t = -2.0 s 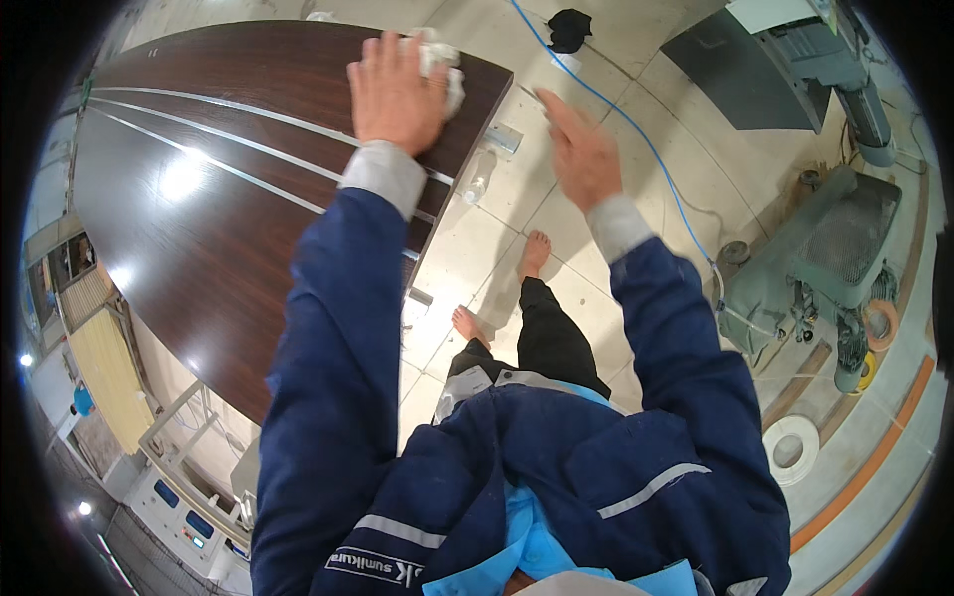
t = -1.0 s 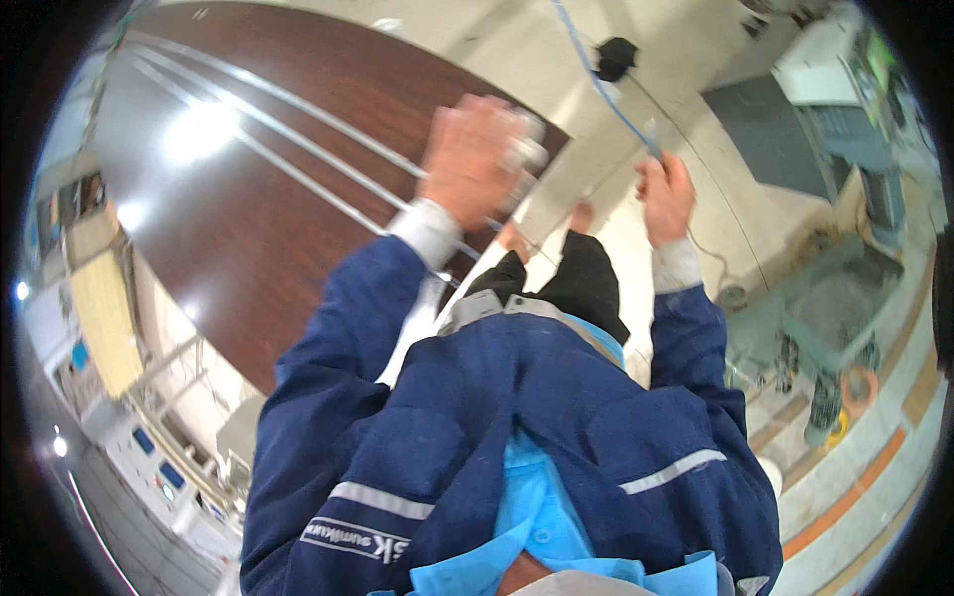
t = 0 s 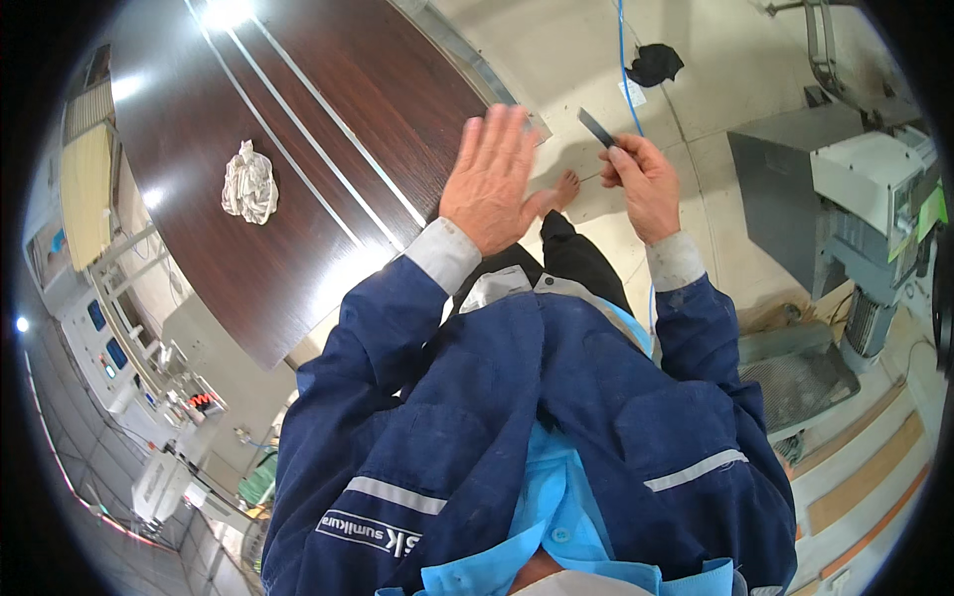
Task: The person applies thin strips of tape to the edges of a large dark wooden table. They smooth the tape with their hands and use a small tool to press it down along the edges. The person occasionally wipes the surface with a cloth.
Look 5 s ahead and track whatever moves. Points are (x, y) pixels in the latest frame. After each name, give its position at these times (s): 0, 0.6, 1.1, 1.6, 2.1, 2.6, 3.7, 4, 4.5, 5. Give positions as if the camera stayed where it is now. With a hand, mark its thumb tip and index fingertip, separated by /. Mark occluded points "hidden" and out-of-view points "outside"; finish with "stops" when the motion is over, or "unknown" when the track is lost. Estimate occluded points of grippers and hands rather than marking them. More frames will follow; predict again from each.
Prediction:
small flat metal blade: (599, 130) (473, 94) (431, 40) (499, 140) (520, 164) (530, 147) (541, 128) (539, 133) stops
left hand: (545, 192)/(537, 129) (453, 119)/(454, 117) (410, 67)/(410, 61) (485, 149)/(485, 144) (498, 173)/(502, 168) (501, 136)/(505, 129) (553, 118)/(515, 106) (548, 118)/(509, 108) (548, 122)/(514, 107) (552, 125)/(521, 108)
right hand: (616, 144)/(609, 137) (502, 92)/(486, 86) (465, 31)/(443, 29) (538, 130)/(519, 124) (561, 174)/(540, 157) (547, 181)/(549, 164) (545, 151)/(529, 154) (543, 152)/(524, 160) (537, 152)/(518, 160) (533, 155)/(515, 156)

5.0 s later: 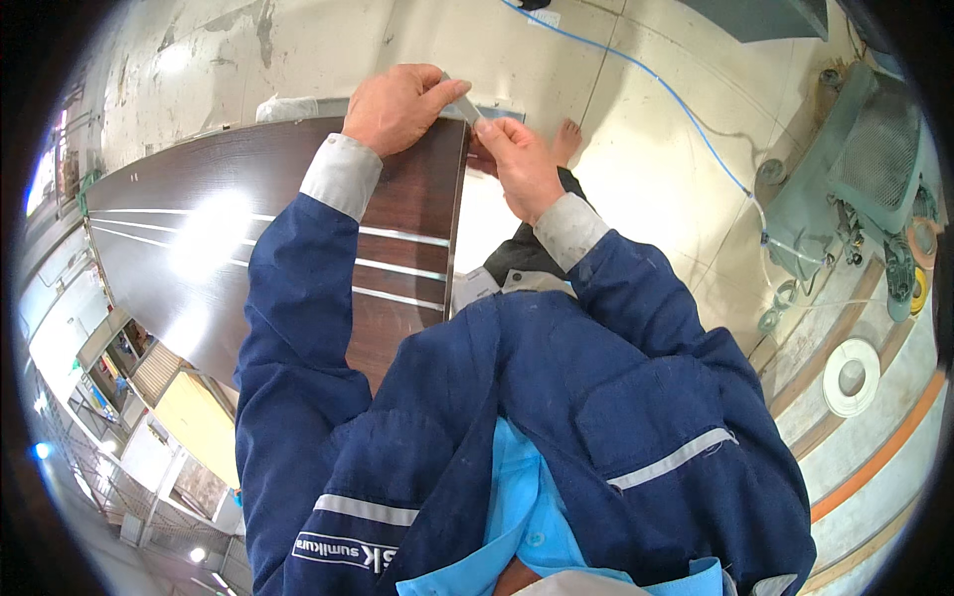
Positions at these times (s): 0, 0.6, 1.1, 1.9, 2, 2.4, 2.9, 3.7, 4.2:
small flat metal blade: (467, 107) (528, 125) (532, 68) (498, 197) (504, 138) (431, 284) (456, 328) (451, 234) (447, 322)
left hand: (463, 85)/(438, 98) (472, 134)/(420, 86) (518, 181)/(484, 120) (482, 295)/(463, 255) (485, 300)/(461, 264) (468, 346)/(423, 330) (440, 372)/(381, 369) (499, 342)/(446, 336) (470, 385)/(438, 383)
right hand: (479, 119)/(468, 134) (541, 110)/(531, 119) (537, 92)/(525, 71) (513, 198)/(498, 170) (513, 154)/(504, 130) (479, 275)/(436, 268) (497, 304)/(465, 304) (487, 254)/(446, 238) (493, 321)/(457, 321)

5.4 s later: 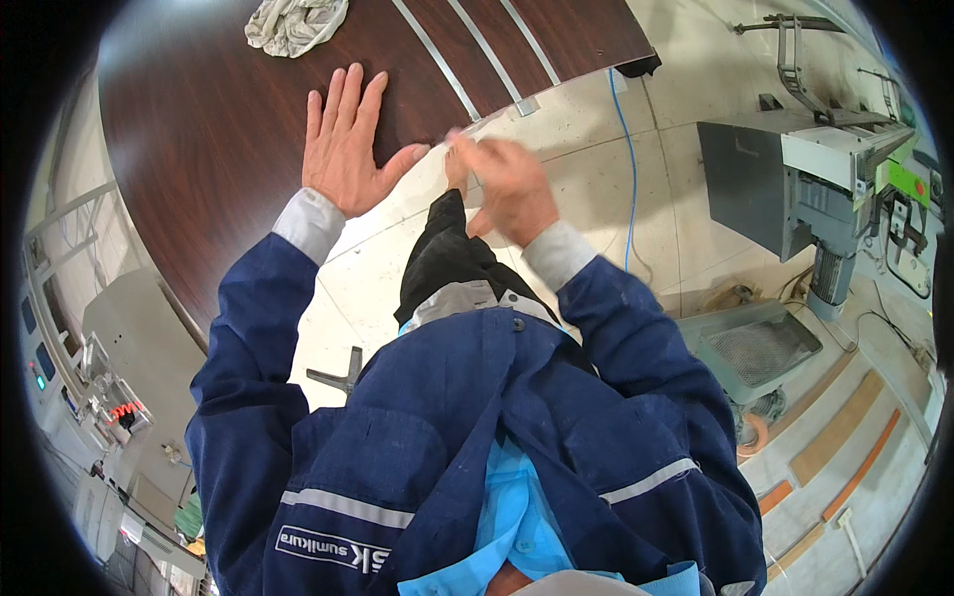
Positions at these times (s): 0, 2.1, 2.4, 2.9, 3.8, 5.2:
small flat metal blade: (447, 140) outside (604, 10) (655, 87) outside outside
left hand: (420, 150)/(380, 73) outside (597, 15)/(597, 7) (644, 91)/(646, 81) (634, 57)/(613, 68) outside
right hand: (496, 155)/(468, 125) outside (619, 3)/(598, 3) (661, 74)/(654, 75) outside outside

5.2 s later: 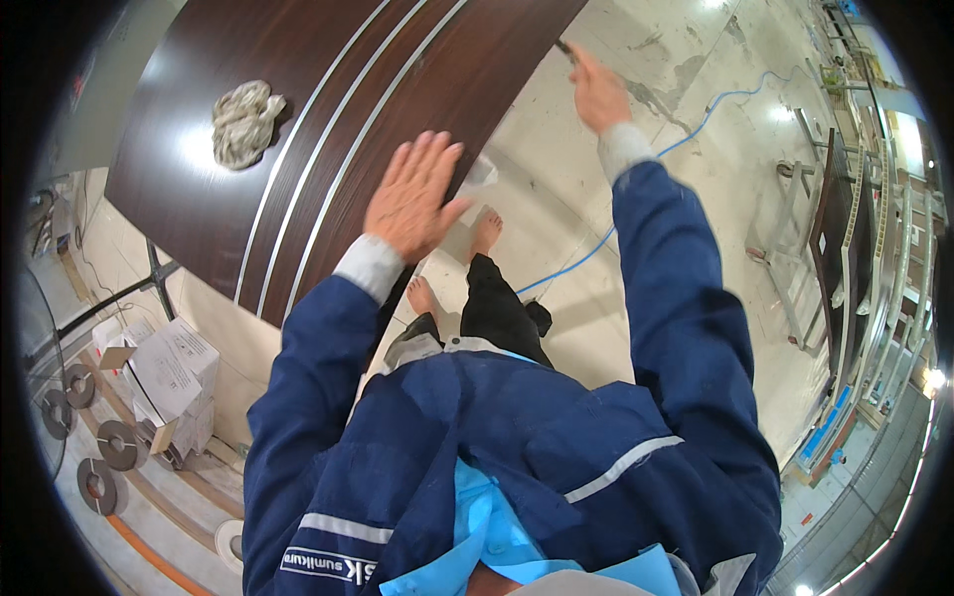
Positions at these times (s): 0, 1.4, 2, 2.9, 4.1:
small flat metal blade: (565, 49) (489, 141) (557, 28) (525, 86) (555, 29)
left hand: (462, 205)/(454, 150) (479, 161)/(479, 118) (534, 23)/(540, 21) (499, 85)/(509, 78) (531, 28)/(530, 29)
right hand: (580, 74)/(572, 52) (514, 156)/(498, 140) (577, 50)/(567, 43) (543, 100)/(533, 94) (573, 48)/(565, 37)

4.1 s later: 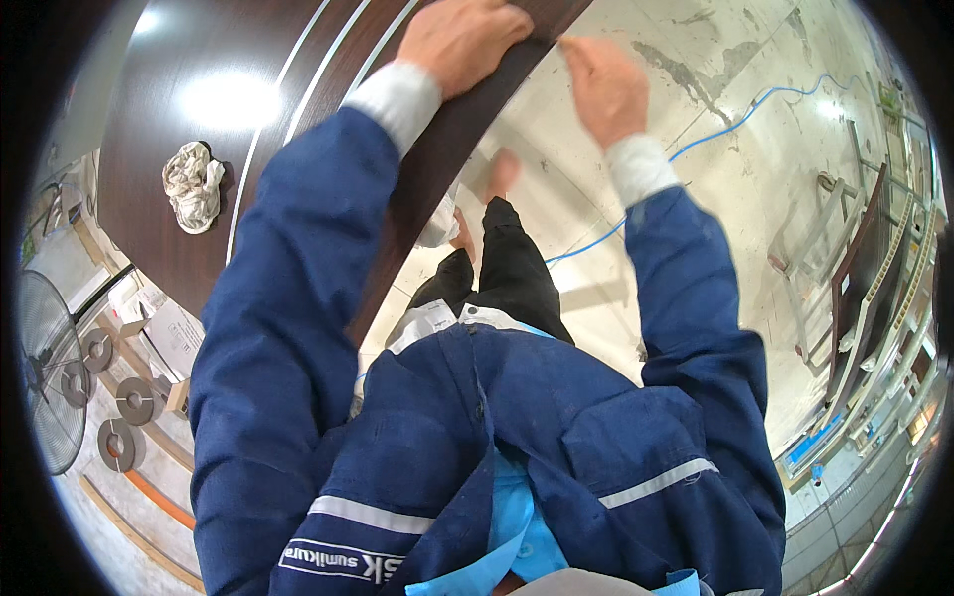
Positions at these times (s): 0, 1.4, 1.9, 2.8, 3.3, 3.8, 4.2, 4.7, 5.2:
small flat metal blade: (544, 39) (375, 322) (455, 242) (633, 94) outside outside (595, 5) (558, 67) (674, 63)
left hand: (509, 39)/(509, 38) (356, 343)/(320, 308) (375, 333)/(339, 288) (549, 70)/(541, 20) (495, 56)/(462, 11) (473, 51)/(448, 16) (475, 48)/(450, 13) (529, 74)/(501, 18) (611, 55)/(613, 6)
right hand: (567, 67)/(557, 49) (422, 304)/(387, 280) (452, 305)/(428, 286) (636, 115)/(626, 104) outside outside (615, 19)/outside (615, 81)/(586, 58) (677, 74)/(669, 78)

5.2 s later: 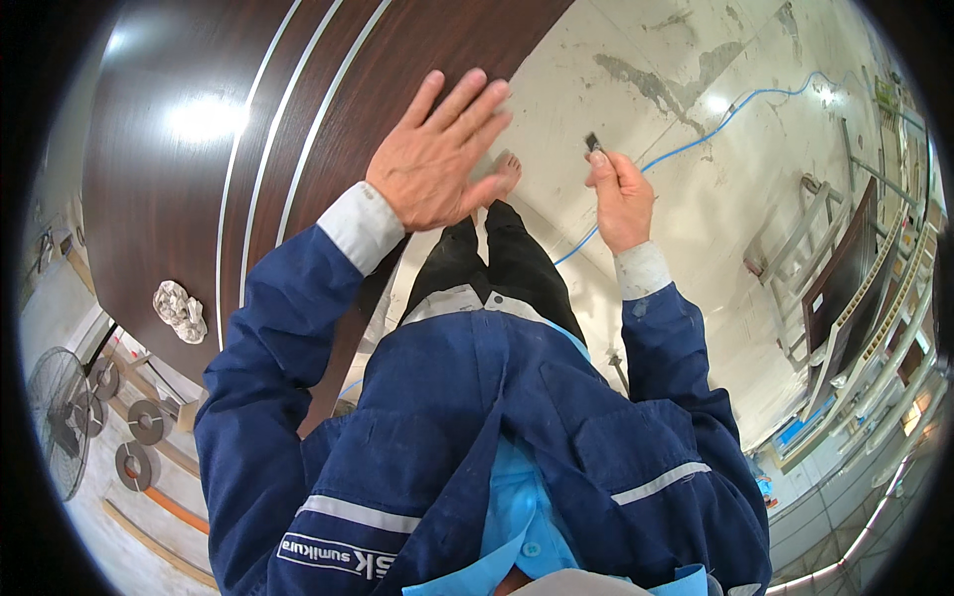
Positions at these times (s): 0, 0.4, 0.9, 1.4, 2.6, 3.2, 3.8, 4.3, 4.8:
small flat metal blade: (595, 146) (538, 55) (514, 71) (510, 220) (498, 164) (526, 34) (453, 131) (516, 55) (445, 140)
left hand: (500, 181)/(507, 112) (507, 58)/(512, 44) (486, 72)/(488, 67) (433, 163)/(417, 98) (413, 252)/(399, 193) (464, 197)/(462, 132) unknown
right hand: (594, 164)/(589, 163) (551, 72)/(545, 57) (526, 95)/(518, 84) (520, 228)/(520, 214) (528, 203)/(510, 169) (557, 86)/(537, 46) (506, 134)/(472, 106) (537, 105)/(513, 67) (509, 123)/(476, 102)

